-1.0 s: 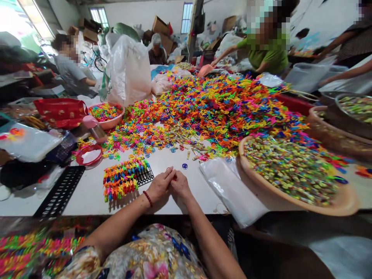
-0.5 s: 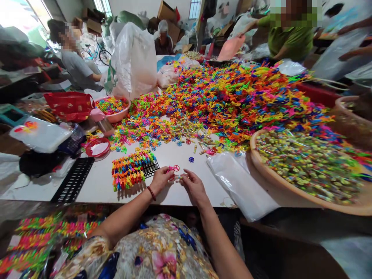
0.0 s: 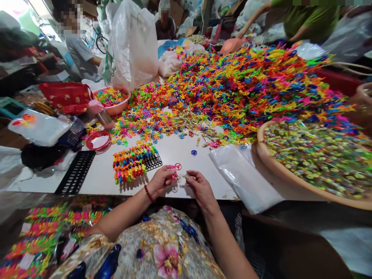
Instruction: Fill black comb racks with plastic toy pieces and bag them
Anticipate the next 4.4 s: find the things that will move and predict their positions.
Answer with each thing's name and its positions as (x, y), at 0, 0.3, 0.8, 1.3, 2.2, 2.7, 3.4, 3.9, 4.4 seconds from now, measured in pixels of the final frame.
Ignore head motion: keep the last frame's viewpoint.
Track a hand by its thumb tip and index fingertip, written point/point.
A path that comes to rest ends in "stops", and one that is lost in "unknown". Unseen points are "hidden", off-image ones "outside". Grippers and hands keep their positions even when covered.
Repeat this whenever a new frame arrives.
pink toy bicycle: (175, 171) (173, 173) (174, 177) (174, 177) (172, 152) (161, 149) (159, 151) hidden hidden
left hand: (177, 170)/(175, 171) (175, 167)/(175, 171) (174, 169)/(174, 173) (174, 169)/(174, 174) (161, 156)/(162, 148) (154, 151)/(157, 151) (155, 154)/(162, 141) (155, 156)/(162, 145) (142, 153)/(148, 145)
right hand: (186, 176)/(189, 172) (185, 176)/(187, 169) (178, 178)/(176, 178) (178, 180)/(177, 178) (167, 154)/(167, 155) (158, 149)/(157, 150) (159, 151)/(155, 152) (164, 151)/(159, 150) (209, 143)/(208, 142)

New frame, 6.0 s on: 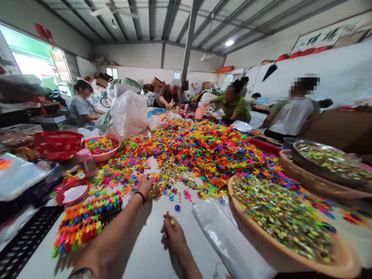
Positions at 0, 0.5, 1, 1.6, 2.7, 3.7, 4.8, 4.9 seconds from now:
yellow and pink toy bicycle: hidden (145, 207) (143, 233) (150, 245) (148, 239) (151, 239) (180, 212) (180, 212)
small clear candy tube: (170, 218) (167, 233) (164, 243) (164, 250) (158, 249) (158, 251) (176, 220) (176, 220)
right hand: (163, 217)/(163, 218) (161, 234)/(162, 236) (158, 242)/(158, 243) (152, 248)/(152, 246) (151, 245)/(149, 242) (152, 247)/(150, 242) (168, 232)/(169, 233) (168, 231)/(168, 234)

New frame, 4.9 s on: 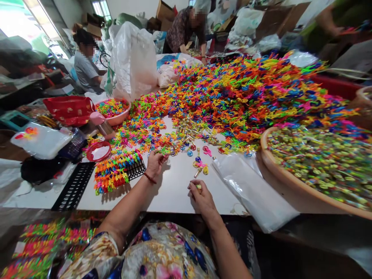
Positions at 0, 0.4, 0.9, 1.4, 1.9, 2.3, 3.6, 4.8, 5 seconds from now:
green toy bicycle: (162, 152) (171, 173) (175, 179) (169, 182) (174, 185) (175, 185) (184, 166) stops
small clear candy tube: (197, 186) (192, 186) (182, 189) (191, 188) (187, 191) (188, 191) hidden hidden hidden
small clear candy tube: hidden hidden hidden hidden hidden hidden (194, 189) (190, 179) (190, 177)
left hand: (164, 154)/(160, 152) (172, 174)/(169, 172) (176, 178)/(174, 176) (169, 173)/(170, 178) (173, 176)/(172, 182) (174, 177)/(172, 182) (162, 155)/(158, 147) (167, 172)/(165, 171) (169, 173)/(167, 172)
right hand: (190, 182)/(190, 184) (184, 182)/(181, 182) (176, 186)/(174, 187) (183, 184)/(183, 186) (178, 187)/(178, 184) (179, 188)/(177, 185) (187, 185)/(186, 180) unknown

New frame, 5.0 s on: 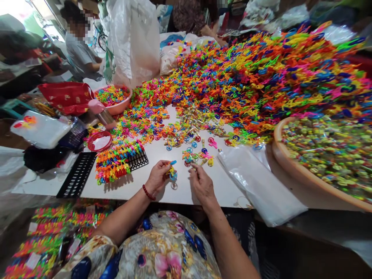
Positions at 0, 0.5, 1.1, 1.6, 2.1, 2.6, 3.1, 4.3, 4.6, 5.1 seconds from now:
toy bicycle with light blue wheels: (173, 174) (174, 175) (176, 178) (176, 178) (178, 176) (180, 168) (180, 168) hidden hidden hidden
yellow toy bicycle with dark blue wheels: hidden hidden hidden hidden hidden hidden (166, 149) (174, 168) (172, 171) (173, 175)
small clear candy tube: (194, 169) (183, 177) (184, 180) (185, 182) (184, 180) hidden hidden hidden hidden hidden
left hand: (172, 164)/(170, 163) (173, 164)/(172, 168) (176, 166)/(174, 171) (176, 165)/(173, 171) (176, 163)/(175, 167) (170, 146)/(172, 143) (168, 148)/(164, 145) (171, 160)/(174, 164) (170, 160)/(172, 163) (172, 162)/(172, 166)
right hand: (191, 169)/(190, 162) (178, 177)/(177, 173) (178, 179)/(177, 176) (178, 179)/(176, 177) (178, 179)/(175, 176) (198, 156)/(196, 155) (205, 142)/(204, 140) (180, 175)/(175, 169) (174, 179)/(170, 174) (175, 175)/(175, 173)

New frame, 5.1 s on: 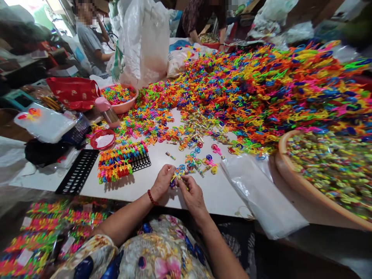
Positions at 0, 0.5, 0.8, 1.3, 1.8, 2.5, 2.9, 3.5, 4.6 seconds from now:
yellow toy bicycle with dark blue wheels: (176, 179) (177, 180) (178, 181) (180, 181) (179, 182) (181, 173) (182, 173) stops
small clear candy tube: (170, 156) (170, 156) (170, 156) (170, 156) (170, 156) (179, 159) hidden hidden hidden
left hand: (176, 166)/(175, 170) (178, 168)/(177, 173) (180, 169)/(178, 173) (180, 171)/(178, 173) (180, 169)/(178, 175) (175, 160)/(177, 162) (172, 148)/(175, 144) (178, 155)/(181, 154) (177, 144)/(178, 141)
right hand: (178, 180)/(178, 178) (179, 181)/(179, 180) (182, 180)/(181, 186) (183, 180)/(184, 187) (180, 183)/(178, 183) (185, 168)/(183, 159) (182, 165)/(179, 162) (189, 161)/(188, 162) (189, 180)/(189, 182)

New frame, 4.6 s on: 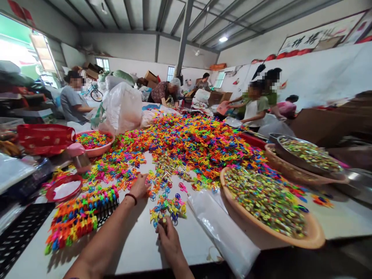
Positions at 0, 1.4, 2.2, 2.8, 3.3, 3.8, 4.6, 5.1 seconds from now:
orange and blue toy bicycle: hidden (147, 230) (150, 223) (150, 223) (154, 213) (154, 213) hidden hidden
left hand: (148, 185)/(148, 182) (151, 213)/(150, 219) (148, 211)/(148, 213) (148, 211)/(147, 211) (134, 188)/(135, 182) unknown
right hand: (157, 223)/(158, 226) (156, 238)/(145, 222) (151, 224)/(151, 234) (148, 228)/(145, 230) (168, 218)/(168, 209) (158, 220)/(157, 218) (156, 220)/(156, 220) (154, 224)/(155, 223)

